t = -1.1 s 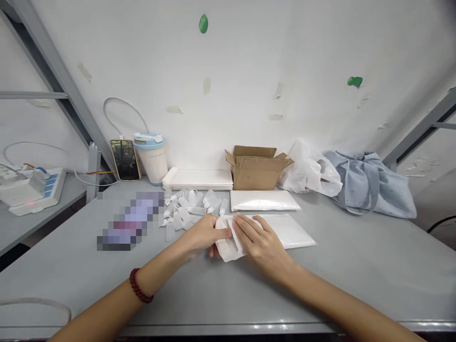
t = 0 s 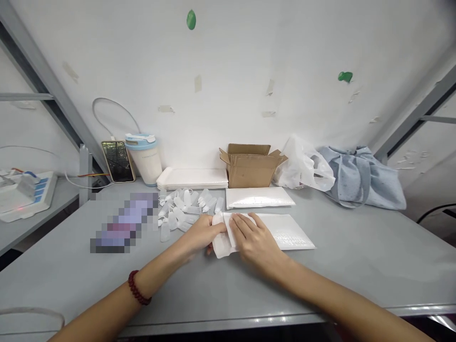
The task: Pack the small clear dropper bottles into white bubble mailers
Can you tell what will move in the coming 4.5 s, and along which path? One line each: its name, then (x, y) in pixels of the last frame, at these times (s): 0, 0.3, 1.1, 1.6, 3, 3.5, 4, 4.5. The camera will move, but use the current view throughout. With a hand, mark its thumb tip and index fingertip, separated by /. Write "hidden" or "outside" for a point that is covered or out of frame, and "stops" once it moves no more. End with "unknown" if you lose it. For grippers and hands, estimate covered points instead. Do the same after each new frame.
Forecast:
white bubble mailer: (265, 234) (271, 233) (263, 195) (260, 195) (260, 196) (256, 196) stops
left hand: (231, 225)/(223, 237) (229, 218)/(227, 230) (237, 206)/(235, 213) (234, 194)/(234, 201) (236, 191)/(230, 195) (224, 192)/(221, 197) (202, 181)/(203, 184) (206, 179)/(205, 184)
right hand: (239, 232)/(230, 221) (239, 233)/(230, 230) (253, 206)/(253, 195) (262, 201)/(255, 192) (254, 207)/(261, 186) (250, 207)/(251, 187) (249, 209)/(245, 190) (249, 205)/(244, 190)

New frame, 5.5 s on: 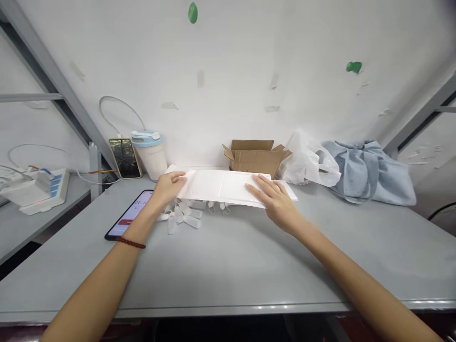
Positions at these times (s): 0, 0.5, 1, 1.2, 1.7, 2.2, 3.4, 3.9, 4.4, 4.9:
white bubble mailer: (221, 186) (236, 207) (262, 220) (260, 220) (252, 230) (256, 231) (264, 236) (265, 235) (276, 239) (279, 238)
small clear dropper bottle: hidden hidden hidden hidden hidden hidden (214, 215) (228, 218) hidden hidden
left hand: (189, 179)/(189, 176) (213, 196)/(213, 193) (202, 188)/(201, 193) (184, 197)/(186, 194) (195, 204)/(195, 200) (217, 207)/(220, 209) (208, 215)/(208, 214) (223, 218)/(229, 214) (233, 219)/(231, 214) (218, 210)/(213, 216)
right hand: (272, 198)/(247, 187) (240, 238)/(236, 195) (246, 226)/(235, 205) (246, 227)/(235, 206) (238, 235)/(228, 213) (238, 233)/(231, 208) (238, 238)/(227, 214) (237, 242)/(228, 211) (254, 250)/(237, 217) (251, 252)/(236, 216)

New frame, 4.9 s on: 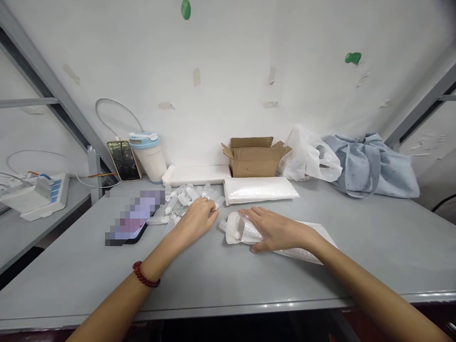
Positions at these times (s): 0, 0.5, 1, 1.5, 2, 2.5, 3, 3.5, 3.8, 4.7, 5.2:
white bubble mailer: (281, 236) (278, 234) (277, 232) (279, 232) (273, 229) (276, 229) (278, 231) (272, 229) (259, 220) (270, 204) (258, 181)
small clear dropper bottle: (222, 225) (215, 221) (231, 229) hidden hidden hidden hidden hidden hidden hidden hidden
small clear dropper bottle: hidden hidden hidden hidden (203, 193) (214, 212) hidden hidden hidden hidden hidden
left hand: (218, 209)/(214, 216) (207, 218)/(205, 222) (232, 231)/(235, 236) (238, 218)/(229, 240) (199, 190)/(199, 197) (214, 204)/(209, 213) (230, 231)/(229, 242) (227, 219)/(220, 223) (219, 212)/(212, 223) (229, 210)/(228, 216) (233, 180)/(225, 187)
right hand: (253, 250)/(237, 215) (252, 247)/(237, 211) (249, 244)/(233, 212) (248, 243)/(232, 212) (247, 235)/(232, 206) (244, 235)/(231, 206) (243, 242)/(229, 212) (242, 238)/(228, 208) (246, 229)/(230, 211) (252, 207)/(244, 200) (260, 196)/(255, 190)

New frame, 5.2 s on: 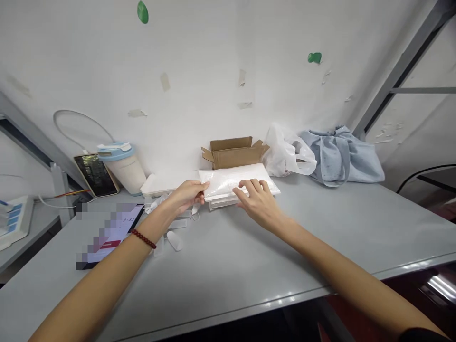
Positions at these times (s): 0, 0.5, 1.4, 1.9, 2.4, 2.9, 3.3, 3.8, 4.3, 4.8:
white bubble mailer: (173, 182) (173, 182) (172, 175) (182, 201) (201, 199) (201, 210) (236, 233) (234, 229) (237, 228) (240, 226)
small clear dropper bottle: (174, 240) (174, 240) (174, 240) (174, 240) (174, 240) (174, 240) (174, 240) (174, 240) (187, 237) (178, 198)
left hand: (213, 185)/(206, 193) (200, 182)/(199, 184) (181, 173)/(182, 174) (204, 202)/(208, 199) (200, 210)/(206, 208) (179, 201)/(182, 201) (209, 226)/(213, 225) (180, 233)/(187, 224) (183, 242)/(190, 237) (178, 203)/(177, 191)
right hand: (242, 198)/(236, 192) (258, 192)/(241, 184) (256, 201)/(234, 190) (226, 212)/(233, 177) (241, 209)/(236, 213) (234, 219)/(225, 209) (226, 251)/(209, 219) (228, 234)/(213, 213) (229, 233)/(216, 206) (229, 230)/(220, 203)

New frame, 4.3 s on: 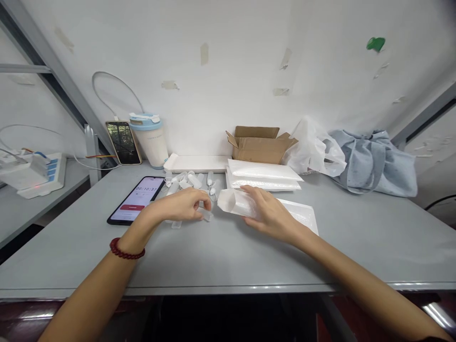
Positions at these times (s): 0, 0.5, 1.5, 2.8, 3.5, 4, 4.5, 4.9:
white bubble mailer: (269, 211) (270, 210) (273, 207) (272, 210) (277, 218) (276, 221) (272, 224) (275, 225)
small clear dropper bottle: (205, 214) (203, 176) hidden hidden hidden hidden hidden hidden
small clear dropper bottle: hidden hidden hidden hidden (212, 190) (218, 190) (230, 216) hidden
left hand: (203, 217)/(209, 215) (205, 179)/(204, 168) (217, 180)/(222, 189) (222, 191)/(221, 193) (215, 186)/(211, 195) (211, 191)/(209, 196) (231, 214)/(229, 223) (235, 226)/(228, 236)
right hand: (247, 217)/(239, 189) (247, 215)/(243, 187) (250, 208)/(248, 181) (247, 211)/(244, 185) (245, 219)/(238, 191) (247, 230)/(238, 198) (246, 236)/(233, 202) (245, 238)/(230, 203)

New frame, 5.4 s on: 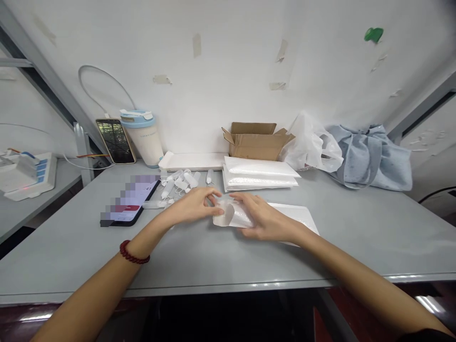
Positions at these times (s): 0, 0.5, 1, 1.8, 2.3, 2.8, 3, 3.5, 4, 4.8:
white bubble mailer: (268, 219) (267, 223) (258, 221) (264, 221) stops
left hand: (224, 210)/(222, 202) (230, 224)/(227, 225) (217, 215)/(216, 215) (224, 216)/(223, 206) (225, 213)/(222, 214) (228, 208)/(225, 211) (229, 208)/(226, 211) (225, 210)/(226, 198) (226, 208)/(224, 202) (222, 213)/(224, 217)
right hand: (243, 231)/(229, 197) (238, 238)/(221, 210) (232, 228)/(228, 224) (231, 236)/(229, 228) (232, 234)/(233, 235) (232, 238)/(230, 236) (232, 237)/(223, 226) (230, 235)/(232, 239) (231, 235)/(231, 239) (230, 241)/(232, 243)

